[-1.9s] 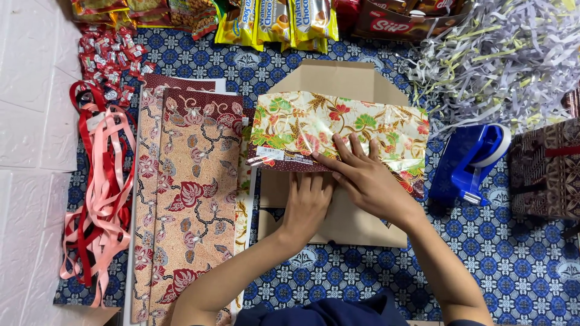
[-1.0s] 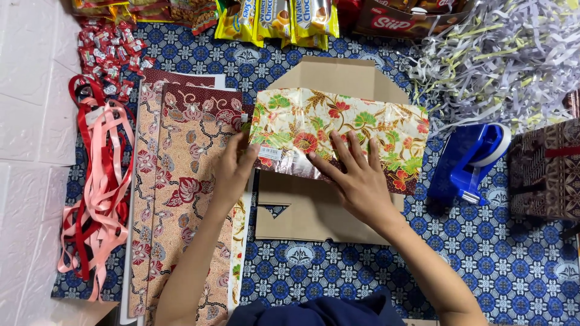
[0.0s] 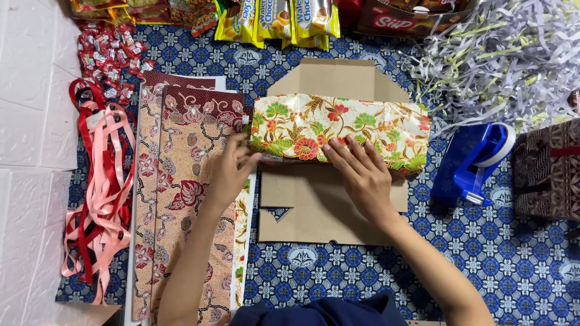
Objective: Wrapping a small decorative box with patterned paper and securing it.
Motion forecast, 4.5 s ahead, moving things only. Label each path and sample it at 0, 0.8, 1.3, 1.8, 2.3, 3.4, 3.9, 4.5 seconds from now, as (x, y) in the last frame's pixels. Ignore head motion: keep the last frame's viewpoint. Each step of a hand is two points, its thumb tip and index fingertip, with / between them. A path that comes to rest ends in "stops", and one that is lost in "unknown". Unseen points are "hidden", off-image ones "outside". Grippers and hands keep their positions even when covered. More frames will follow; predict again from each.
strip of clear tape: hidden hidden hidden hidden (486, 198) (460, 206) (364, 199) hidden
left hand: (263, 155)/(250, 137) (314, 155)/(325, 143) stops
right hand: (337, 160)/(325, 146) (343, 159)/(337, 141) (472, 180)/(474, 172) (482, 188)/(474, 194) (491, 205)/(480, 213) (464, 214)/(458, 214) (367, 201)/(371, 196) (339, 180)/(339, 176)

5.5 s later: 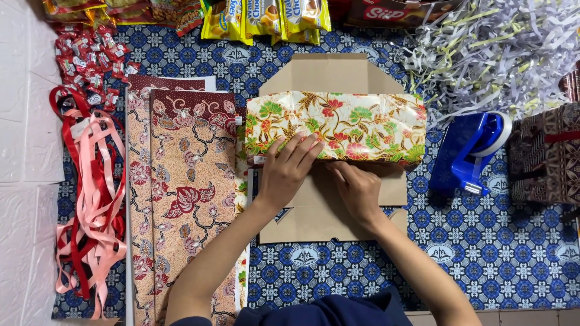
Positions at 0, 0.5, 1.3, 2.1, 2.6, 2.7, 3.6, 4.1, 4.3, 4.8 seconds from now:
box wrapped in cream floral paper: (335, 129) (335, 129) (335, 129) (337, 131) (318, 141) (320, 129) (337, 130) (339, 122) (338, 121) (336, 114)
left hand: (311, 155)/(322, 142) (314, 163)/(321, 143) (313, 163)/(321, 144) (331, 178)/(316, 171) (285, 135)/(293, 131) (267, 115)/(282, 122) (324, 98)/(306, 68) (321, 94)/(304, 62) (318, 94)/(301, 64) (316, 86)/(300, 54)
right hand: (332, 167)/(327, 165) (333, 168)/(328, 166) (341, 177)/(336, 167) (321, 111)/(325, 90) (394, 152)/(371, 147) (390, 134)/(387, 125) (360, 93)/(372, 64) (362, 87)/(376, 54) (361, 85)/(372, 49) (360, 76)/(368, 49)

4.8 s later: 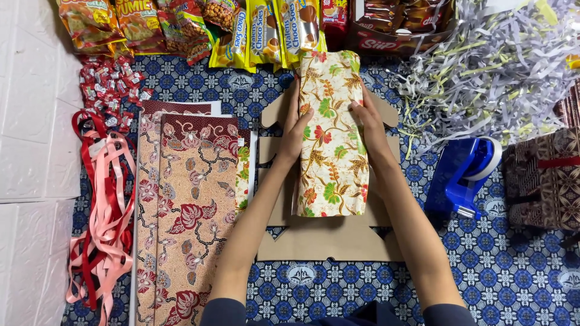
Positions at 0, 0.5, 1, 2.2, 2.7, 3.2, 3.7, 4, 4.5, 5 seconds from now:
left hand: (312, 110)/(297, 81) (309, 131)/(297, 102) (285, 152)/(287, 139) (303, 167)/(299, 149) (291, 165)/(295, 147) (292, 183)/(297, 147) (291, 185)/(307, 151) (295, 191)/(302, 152) (300, 176)/(305, 174) (309, 178)/(312, 168)
right hand: (353, 101)/(361, 76) (367, 129)/(362, 108) (391, 156)/(378, 147) (371, 168)/(367, 156) (379, 168)/(371, 157) (370, 174)/(368, 160) (364, 185)/(365, 160) (360, 188)/(366, 161) (369, 177)/(363, 183) (351, 184)/(346, 193)

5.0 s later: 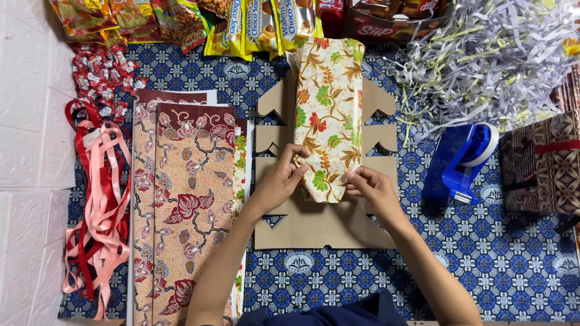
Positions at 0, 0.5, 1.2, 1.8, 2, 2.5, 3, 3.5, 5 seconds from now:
box wrapped in cream floral paper: (329, 120) (329, 120) (329, 119) (329, 118) (331, 118) (329, 118) (329, 118) (330, 116) (332, 108)
left hand: (306, 165)/(309, 156) (304, 167)/(308, 154) (311, 172)/(313, 151) (315, 177)/(315, 153) (314, 175)/(315, 153) (308, 179)/(311, 154) (290, 169)/(306, 146) (287, 160)/(312, 141) (295, 159)/(321, 168)
right hand: (348, 172)/(344, 181) (350, 171)/(347, 184) (341, 177)/(339, 182) (332, 181)/(332, 185) (333, 181)/(329, 183) (335, 183)/(353, 187) (349, 190)/(347, 157) (355, 169)/(338, 155) (345, 169)/(333, 170)

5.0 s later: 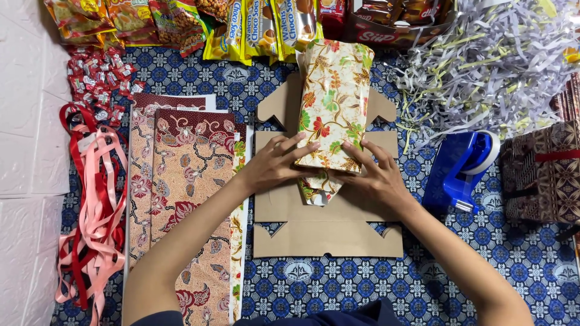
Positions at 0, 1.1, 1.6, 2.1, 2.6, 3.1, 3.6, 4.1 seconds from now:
left hand: (295, 165)/(322, 175) (303, 177)/(314, 173) (306, 190)/(315, 173) (308, 178)/(320, 170) (303, 167)/(313, 167) (315, 169)/(318, 167) (314, 169)/(317, 167) (314, 165)/(314, 165)
right hand: (346, 176)/(334, 177) (344, 178)/(334, 177) (338, 193)/(339, 181) (335, 190)/(337, 177) (342, 173)/(337, 172) (343, 174)/(339, 169) (343, 170)/(340, 172) (343, 173)/(339, 166)

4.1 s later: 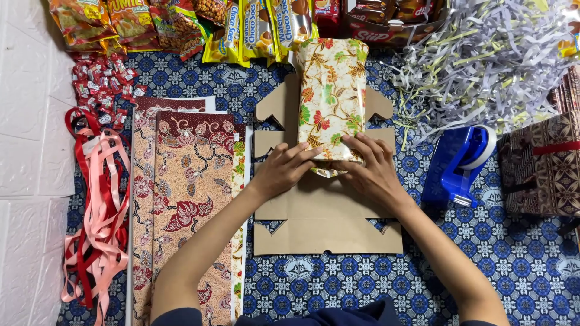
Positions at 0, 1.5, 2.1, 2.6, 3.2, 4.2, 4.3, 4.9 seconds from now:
left hand: (312, 164)/(311, 164) (311, 163)/(322, 161) (311, 161)/(321, 154) (296, 167)/(318, 148) (303, 163)/(320, 147) (315, 163)/(329, 157) (320, 168)/(327, 152) (315, 163)/(327, 163)
right hand: (341, 171)/(336, 164) (344, 160)/(332, 162) (341, 164)/(333, 158) (363, 167)/(340, 149) (355, 169)/(341, 145) (353, 161)/(334, 162) (352, 159)/(334, 162) (348, 164)/(332, 168)

